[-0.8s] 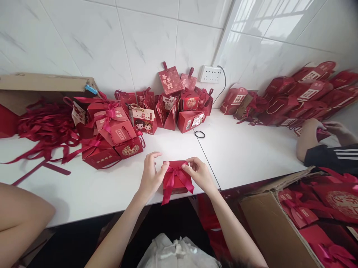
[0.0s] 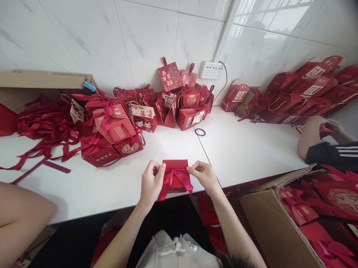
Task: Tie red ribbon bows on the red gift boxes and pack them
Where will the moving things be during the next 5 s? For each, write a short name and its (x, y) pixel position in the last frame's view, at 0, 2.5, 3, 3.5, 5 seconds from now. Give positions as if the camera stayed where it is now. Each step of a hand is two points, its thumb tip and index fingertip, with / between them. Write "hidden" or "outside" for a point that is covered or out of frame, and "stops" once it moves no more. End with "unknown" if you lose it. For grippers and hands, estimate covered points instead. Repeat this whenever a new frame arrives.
red gift box with cord handles: (114, 124) (114, 124) (114, 124) (114, 124) (173, 173)
red satin ribbon: (108, 112) (108, 112) (108, 112) (108, 112) (173, 174)
left hand: (164, 164)/(159, 174) (277, 226)/(299, 226) (284, 247)/(297, 227) (198, 191)/(206, 180) (164, 164)/(159, 170)

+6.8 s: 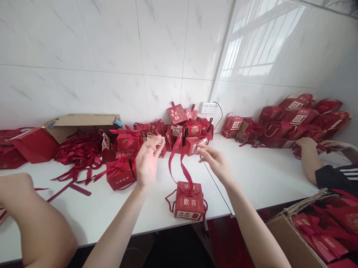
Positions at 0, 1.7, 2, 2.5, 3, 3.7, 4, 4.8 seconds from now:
red gift box with cord handles: (189, 201) (185, 188) (185, 192) (185, 196) (178, 207) (179, 209) (178, 212) (180, 213)
red satin ribbon: (183, 165) (182, 182) (182, 182) (182, 185) (175, 186) (175, 182) stops
tapered red gift box with cream card: (196, 145) (193, 144) (192, 148) (189, 148) stops
left hand: (157, 149)/(160, 158) (180, 195)/(183, 194) (181, 193)/(184, 194) (181, 190)/(185, 194) (172, 186)/(174, 191) (173, 187)/(174, 188) (171, 188)/(171, 190) (166, 180)/(167, 181)
right hand: (200, 152)/(195, 156) (203, 138)/(204, 139) (195, 137)/(195, 137) (188, 156)/(187, 155) (180, 188)/(176, 191) (181, 188)/(178, 187) (177, 189)/(176, 187) (178, 194)/(186, 197)

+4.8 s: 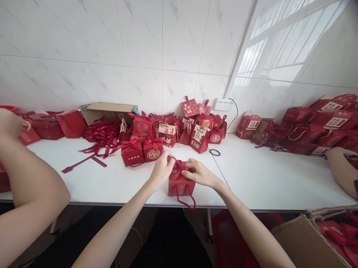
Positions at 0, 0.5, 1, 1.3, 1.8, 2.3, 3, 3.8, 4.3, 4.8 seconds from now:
red satin ribbon: (180, 165) (179, 164) (179, 164) (179, 165) (171, 155) (186, 129) (184, 122) (186, 127) (181, 137) (182, 135)
left hand: (172, 159)/(172, 160) (154, 142)/(153, 147) (153, 149)/(144, 152) (153, 140)/(146, 146) (177, 120)/(169, 129) (182, 124)/(181, 122) (185, 122)/(183, 124) (189, 117)/(190, 124) (187, 118)/(186, 126) (187, 123)/(189, 132)
right hand: (182, 171)/(190, 176) (214, 148)/(211, 153) (223, 144)/(218, 141) (212, 137)/(206, 138) (191, 128)/(193, 132) (187, 128)/(189, 132) (186, 123)/(187, 129) (191, 122)/(193, 125) (184, 151)/(181, 154) (183, 143)/(192, 139)

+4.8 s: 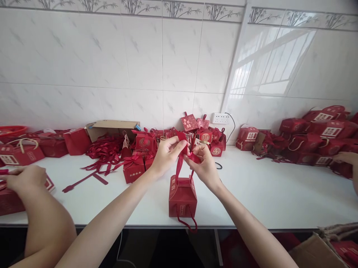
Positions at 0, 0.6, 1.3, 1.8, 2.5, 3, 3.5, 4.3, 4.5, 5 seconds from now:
red satin ribbon: (183, 150) (185, 149) (188, 158) (183, 185) (184, 187) (184, 188) (179, 182) (180, 179) (181, 177) (182, 182)
left hand: (188, 140)/(189, 148) (191, 145)/(188, 154) (166, 154)/(170, 163) (146, 188)/(146, 185) (173, 188)/(167, 197) (171, 191)/(164, 203) (174, 181)/(173, 183) (181, 179)/(182, 184) (185, 178)/(185, 181) (181, 170)/(176, 178)
right hand: (185, 159)/(193, 154) (187, 158)/(185, 156) (207, 149)/(211, 141) (225, 189)/(227, 184) (198, 185)/(203, 193) (200, 190)/(204, 195) (183, 181)/(181, 185) (184, 183)/(180, 183) (183, 183)/(182, 182) (182, 183)/(189, 181)

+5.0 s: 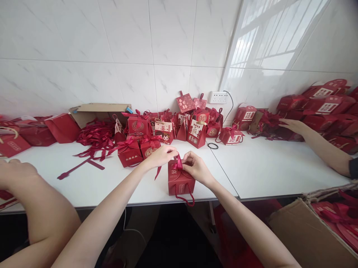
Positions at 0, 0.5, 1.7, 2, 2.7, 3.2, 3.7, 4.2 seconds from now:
red gift box with cord handles: (181, 178) (179, 178) (178, 179) (178, 178) (178, 180) (177, 179) (179, 182) (182, 187)
red satin ribbon: (178, 163) (178, 163) (179, 165) (178, 167) (178, 168) (177, 167) (180, 171) (178, 176)
left hand: (177, 152)/(172, 160) (176, 160)/(180, 159) (175, 159)/(177, 167) (171, 160)/(169, 166) (173, 169)/(173, 173) (170, 170)/(168, 175) (168, 171)/(166, 177) (169, 178)/(171, 178)
right hand: (179, 164)/(185, 162) (179, 163)/(186, 163) (185, 166)/(183, 168) (192, 167)/(191, 169) (191, 166)/(196, 176) (184, 167)/(190, 176) (196, 155)/(198, 160) (173, 170)/(171, 172)

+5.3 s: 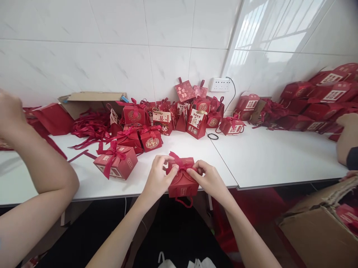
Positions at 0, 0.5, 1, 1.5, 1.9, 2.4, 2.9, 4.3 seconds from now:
red gift box with cord handles: (183, 178) (184, 179) (185, 179) (188, 179) (173, 171) (178, 173) (179, 174) (175, 171)
red satin ribbon: (181, 166) (182, 170) (184, 170) (191, 166) (175, 160) (176, 167) (177, 167) (170, 169)
left hand: (175, 165)/(174, 162) (172, 168)/(166, 178) (171, 167)/(165, 177) (190, 174)/(191, 171) (163, 155)/(162, 147) (167, 163)/(172, 160) (164, 159)/(166, 157) (166, 168)/(164, 168)
right hand: (188, 169)/(194, 176) (193, 167)/(201, 174) (200, 169)/(205, 177) (193, 153)/(193, 159) (191, 169)/(194, 176) (176, 193)/(175, 201) (178, 193)/(180, 202) (173, 179)/(169, 179)

